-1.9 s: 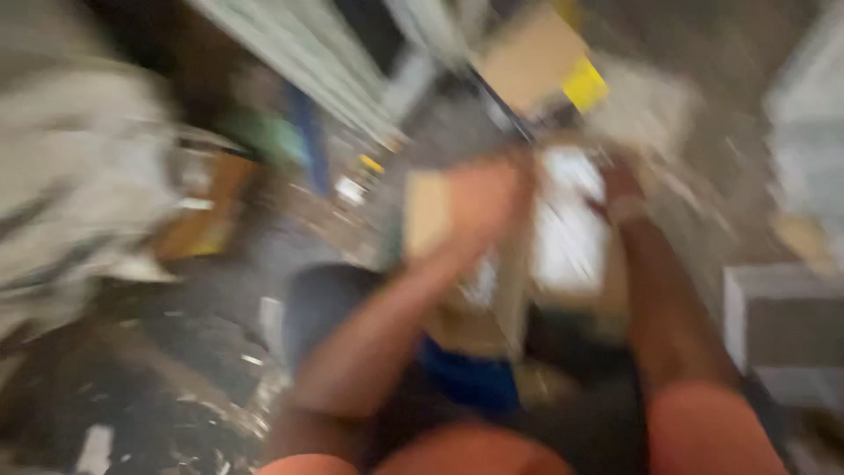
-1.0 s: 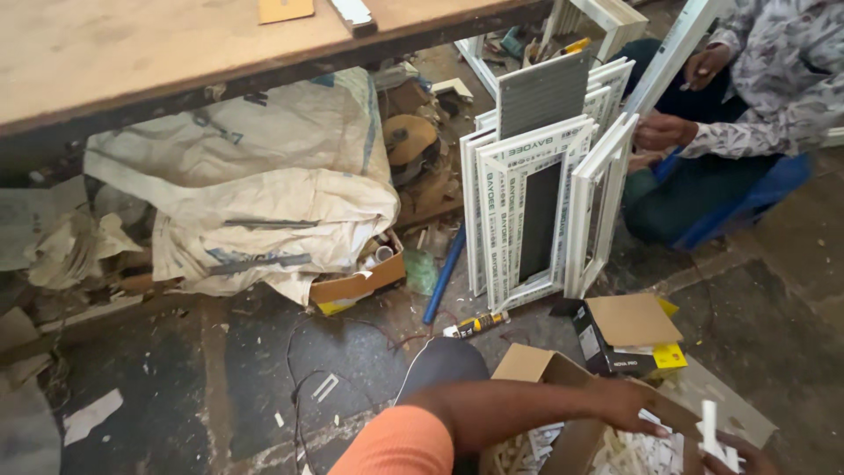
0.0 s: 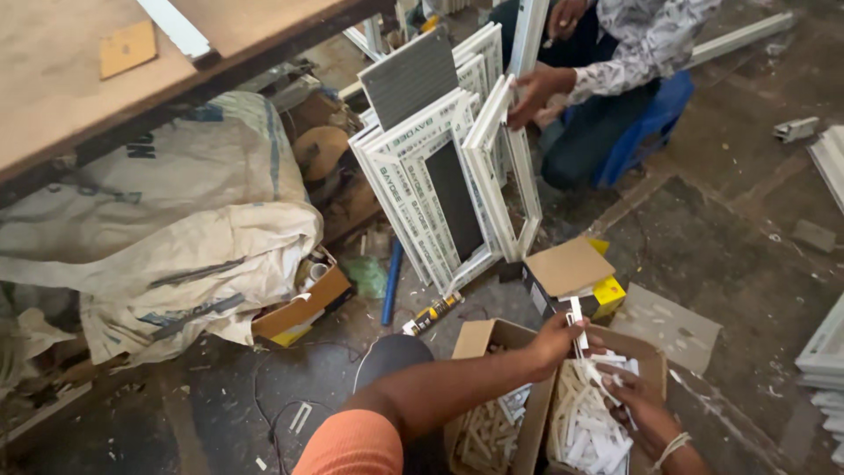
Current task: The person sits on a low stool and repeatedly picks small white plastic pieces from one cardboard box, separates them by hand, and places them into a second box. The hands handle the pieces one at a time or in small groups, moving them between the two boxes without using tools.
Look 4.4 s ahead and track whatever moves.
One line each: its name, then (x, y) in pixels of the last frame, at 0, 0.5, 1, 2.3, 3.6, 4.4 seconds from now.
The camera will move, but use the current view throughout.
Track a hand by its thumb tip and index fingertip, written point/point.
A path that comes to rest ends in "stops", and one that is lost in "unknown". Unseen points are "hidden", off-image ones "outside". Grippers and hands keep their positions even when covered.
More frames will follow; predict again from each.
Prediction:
small white plastic piece: (578, 325) (590, 323) (600, 349) (610, 349) (618, 360) (611, 369)
left hand: (592, 313)/(596, 313) (604, 332)/(601, 328) (615, 374)/(608, 350) (609, 374)/(619, 348) (598, 382)/(626, 349) (605, 388)/(628, 361)
right hand: (601, 380)/(592, 367) (619, 382)/(609, 377) (617, 365)/(621, 360) (610, 364)/(650, 332) (605, 345)/(613, 333) (615, 352)/(611, 335)

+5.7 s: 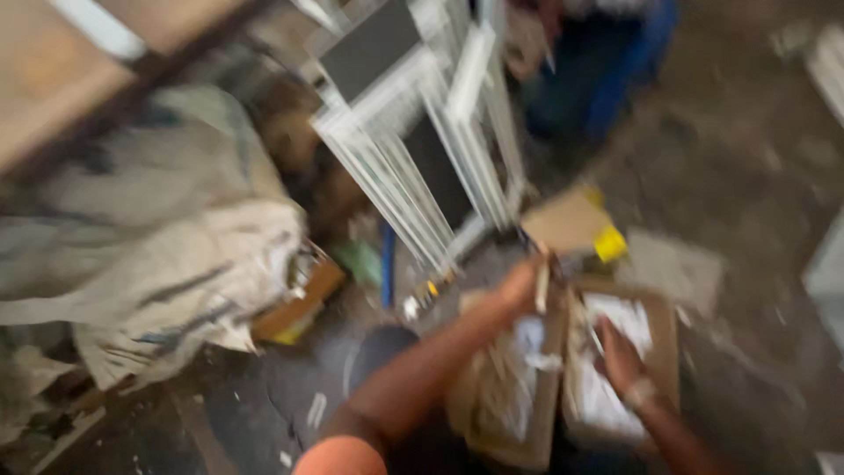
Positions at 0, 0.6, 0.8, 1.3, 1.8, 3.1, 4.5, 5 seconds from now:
small white plastic piece: (542, 284) (577, 315) (575, 315) (593, 309) (607, 314) (550, 360) hidden hidden
left hand: (554, 241)/(568, 255) (580, 295)/(589, 298) (578, 305)/(584, 302) (593, 324)/(603, 312) (601, 338)/(605, 299) (579, 280)/(581, 267) (598, 313)/(592, 289) (595, 301)/(588, 277)
right hand: (602, 318)/(590, 309) (617, 309)/(626, 288) (607, 315)/(622, 282) (618, 313)/(635, 283) (611, 322)/(626, 295) (590, 337)/(591, 324) (601, 315)/(626, 301) (568, 362)/(638, 349)

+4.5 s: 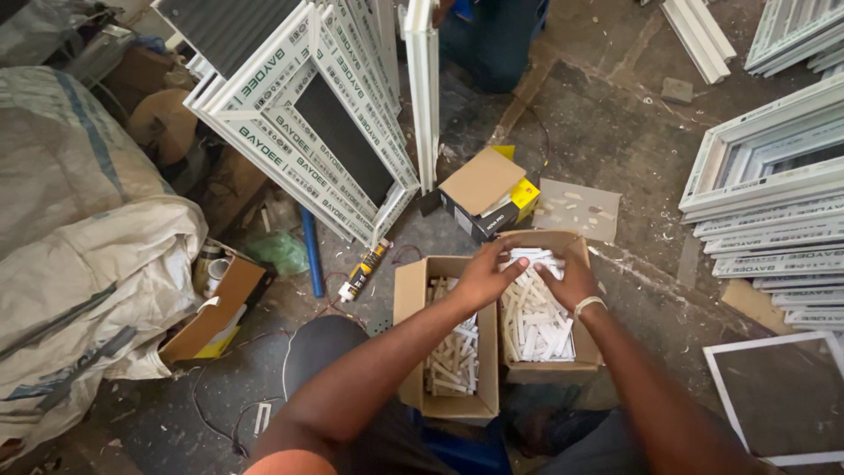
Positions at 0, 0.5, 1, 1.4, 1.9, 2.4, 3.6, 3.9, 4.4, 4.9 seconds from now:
bunch of white plastic pieces: hidden hidden hidden (557, 281) (533, 291) (527, 288) (523, 294) (517, 277) (532, 273) (529, 270)
left hand: (524, 263)/(515, 241) (520, 253)/(511, 231) (528, 255)/(516, 233) (537, 276)/(528, 263) (532, 280)/(534, 274) (526, 287)/(521, 278) (526, 281)/(539, 291) (513, 266)/(528, 271) (530, 274)/(541, 280) (532, 273)/(540, 281)
right hand: (526, 264)/(546, 246) (503, 312)/(560, 287) (530, 293)/(544, 286) (553, 298)/(560, 284) (527, 307)/(516, 296) (522, 300)/(529, 272) (556, 265)/(542, 260) (551, 270)/(546, 256) (544, 270)/(531, 268) (556, 262)/(542, 262)

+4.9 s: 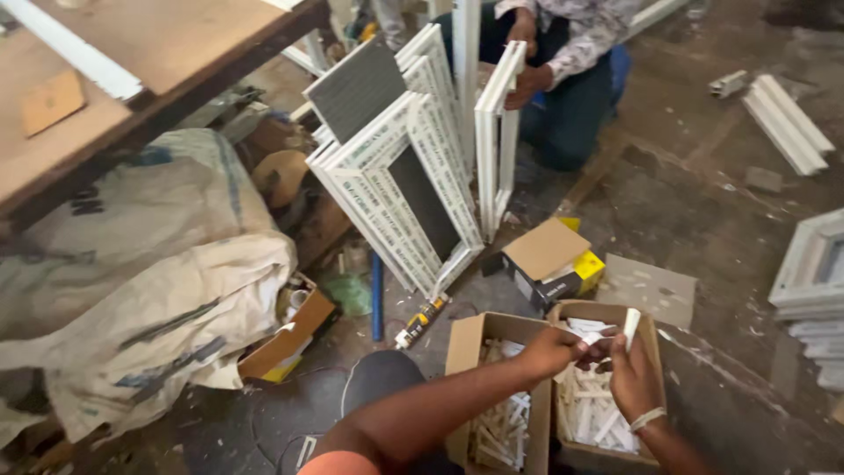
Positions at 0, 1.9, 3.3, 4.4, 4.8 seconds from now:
bunch of white plastic pieces: (589, 340) (538, 310) (555, 328) (564, 335) (571, 333)
left hand: (592, 344)/(600, 354) (522, 289)/(534, 289) (557, 329)/(570, 317) (561, 330)/(581, 326) (570, 337)/(586, 334)
right hand: (619, 335)/(604, 335) (597, 356)/(607, 355) (581, 339)/(592, 310) (571, 352)/(583, 322) (575, 359)/(581, 331)

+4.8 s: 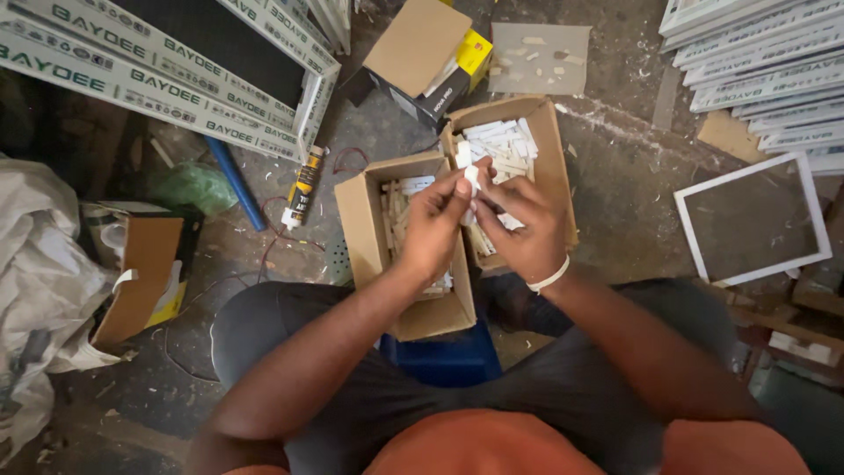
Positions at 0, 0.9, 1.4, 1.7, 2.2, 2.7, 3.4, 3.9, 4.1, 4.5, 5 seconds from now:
bunch of white plastic pieces: (470, 174) (447, 129) (443, 118) (450, 143) (465, 158) (461, 148) (463, 151) (461, 158) (460, 163) (461, 155) (468, 169)
small white plastic piece: hidden hidden (522, 142) (507, 142) (495, 154) (499, 149) (485, 150) (484, 142) (481, 144) (480, 155) (488, 154)
left hand: (468, 180)/(486, 163) (435, 121)/(456, 108) (431, 113)/(454, 99) (460, 151)/(465, 122) (481, 180)/(481, 132) (472, 175)/(457, 114) (474, 167)/(468, 150) (478, 167)/(467, 148) (477, 171)/(461, 156) (474, 170)/(462, 150) (484, 184)/(473, 162)
right hand: (479, 205)/(480, 173) (463, 200)/(474, 190) (518, 147)/(523, 124) (509, 150)/(513, 101) (496, 171)/(512, 112) (499, 164)/(519, 109) (486, 170)/(502, 122) (487, 165)/(491, 142) (489, 172)/(493, 147) (489, 180)/(489, 151) (495, 168)/(496, 143)

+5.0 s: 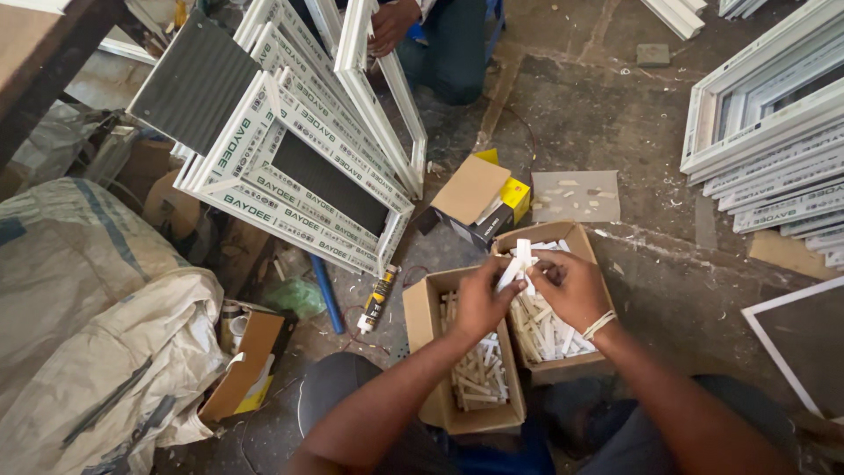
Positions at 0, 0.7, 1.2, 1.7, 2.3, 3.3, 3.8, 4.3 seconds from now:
bunch of white plastic pieces: (509, 273) (511, 278) (503, 274) (506, 269) (504, 269) (497, 266) (496, 256) (502, 258)
small white plastic piece: (525, 261) (529, 256) (536, 257) (533, 254) (537, 257) (541, 253) (544, 251) (550, 251)
left hand: (523, 285)/(513, 268) (525, 291)/(525, 269) (518, 280)/(519, 275) (523, 281)/(510, 265) (519, 280)/(511, 266) (522, 277)/(516, 265) (519, 262)/(520, 255) (526, 265)/(526, 258)
right hand: (531, 272)/(532, 253) (533, 264)/(522, 259) (531, 264)/(527, 260) (538, 264)/(536, 260) (537, 269)/(532, 260) (536, 268)/(531, 269) (555, 247)/(550, 244) (567, 242)/(565, 242)

